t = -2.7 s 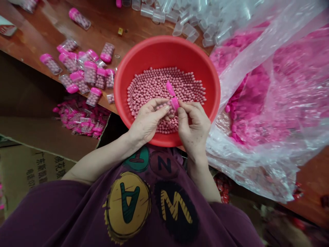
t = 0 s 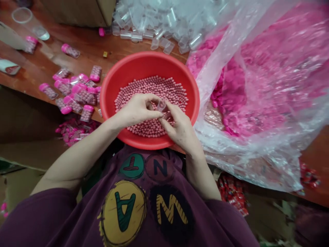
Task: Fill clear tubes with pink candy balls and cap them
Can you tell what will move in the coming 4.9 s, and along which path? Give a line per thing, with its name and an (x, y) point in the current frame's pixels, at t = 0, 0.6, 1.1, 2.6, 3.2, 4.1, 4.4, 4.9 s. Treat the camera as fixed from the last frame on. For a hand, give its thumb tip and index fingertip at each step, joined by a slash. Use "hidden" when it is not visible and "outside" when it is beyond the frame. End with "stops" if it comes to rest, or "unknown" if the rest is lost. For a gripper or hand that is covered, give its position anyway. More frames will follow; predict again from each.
clear plastic tube: (161, 106) (164, 108) (166, 110) (152, 117) (150, 114) (149, 115) (152, 116) (151, 121)
pink flip cap: hidden hidden hidden (165, 108) (153, 108) (152, 109) (155, 112) (153, 114)
left hand: (160, 114)/(159, 109) (170, 122)/(170, 120) (171, 113)/(170, 107) (155, 111)/(158, 111) (157, 111)/(158, 110) (156, 109)/(155, 111) (161, 115)/(158, 115) (163, 117)/(158, 119)
right hand: (162, 118)/(160, 104) (213, 101)/(212, 97) unknown

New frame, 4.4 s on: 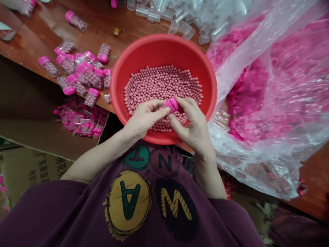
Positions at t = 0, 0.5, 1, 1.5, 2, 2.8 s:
clear plastic tube: (169, 110) (167, 115) (169, 111) (102, 59) hidden hidden
pink flip cap: (172, 105) (168, 107) (170, 103) (108, 52) hidden hidden
red bowl of pink candy balls: (163, 89) (163, 89) (163, 89) (163, 89) (165, 104) (165, 107)
left hand: (181, 109)/(174, 108) (182, 112)/(173, 113) (180, 110)/(177, 108) (114, 53)/(113, 44) (144, 65)/(139, 46) (143, 62)/(140, 46)
right hand: (168, 116)/(170, 99) (160, 119)/(168, 102) (162, 115)/(172, 96) (166, 119)/(171, 101) (196, 84)/(195, 76) (187, 92)/(185, 93)

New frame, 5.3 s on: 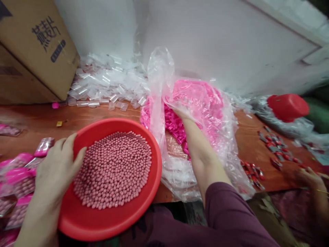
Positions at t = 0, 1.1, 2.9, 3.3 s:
red bowl of pink candy balls: (108, 178) (107, 174) (108, 163) (119, 146)
plastic bag of pink caps: (188, 123) (190, 124) (186, 106) (205, 87)
left hand: (85, 143)/(74, 134) (85, 144)/(71, 132) (81, 136)/(74, 147) (102, 109)/(97, 117)
right hand: (168, 103)/(168, 103) (164, 121)/(163, 115) (158, 120)/(158, 117) (165, 101)/(164, 104)

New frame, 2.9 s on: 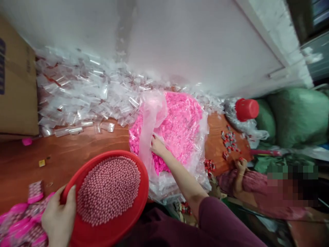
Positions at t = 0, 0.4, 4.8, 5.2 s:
red bowl of pink candy balls: (104, 197) (106, 190) (101, 180) (101, 180)
plastic bag of pink caps: (170, 137) (177, 135) (179, 134) (177, 140)
left hand: (74, 183)/(67, 184) (90, 153)/(85, 157) unknown
right hand: (144, 141)/(145, 136) (151, 131)/(150, 133) (161, 164)/(159, 159) (168, 152)/(166, 145)

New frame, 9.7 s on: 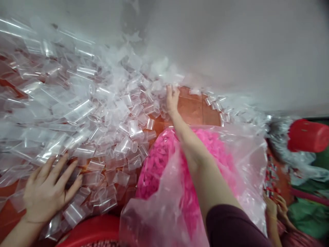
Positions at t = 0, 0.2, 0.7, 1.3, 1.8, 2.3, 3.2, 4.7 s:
pile of empty clear tubes: (87, 120) (73, 121) (58, 124) (38, 213) stops
handful of clear tubes: hidden hidden hidden (93, 133) (57, 187) (93, 223) outside outside
left hand: (80, 180)/(77, 161) (80, 177)/(76, 160) (78, 166)/(76, 153) (63, 161)/(75, 142) outside outside outside outside/(97, 246)

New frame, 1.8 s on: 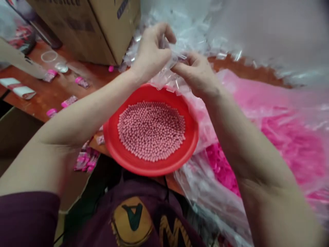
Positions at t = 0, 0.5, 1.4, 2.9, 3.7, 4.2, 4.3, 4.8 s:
handful of clear tubes: (174, 56) (153, 126) (152, 136) (139, 123) stops
clear plastic tube: hidden hidden hidden hidden (161, 152) (151, 160) stops
pink flip cap: hidden hidden hidden hidden hidden (185, 154) (162, 157) (165, 149)
left hand: (161, 47)/(169, 46) (146, 137)/(152, 125) (141, 149)/(146, 141) (157, 128)/(159, 129) (163, 154)/(168, 148) (153, 153)/(156, 152) (153, 153)/(156, 153) (155, 151)/(157, 155)
right hand: (168, 62)/(166, 64) (163, 133)/(161, 125) (156, 146)/(156, 143) (235, 160)/(228, 155) (214, 163)/(215, 152) (190, 163)/(188, 147) (166, 163)/(162, 150) (167, 154)/(160, 147)

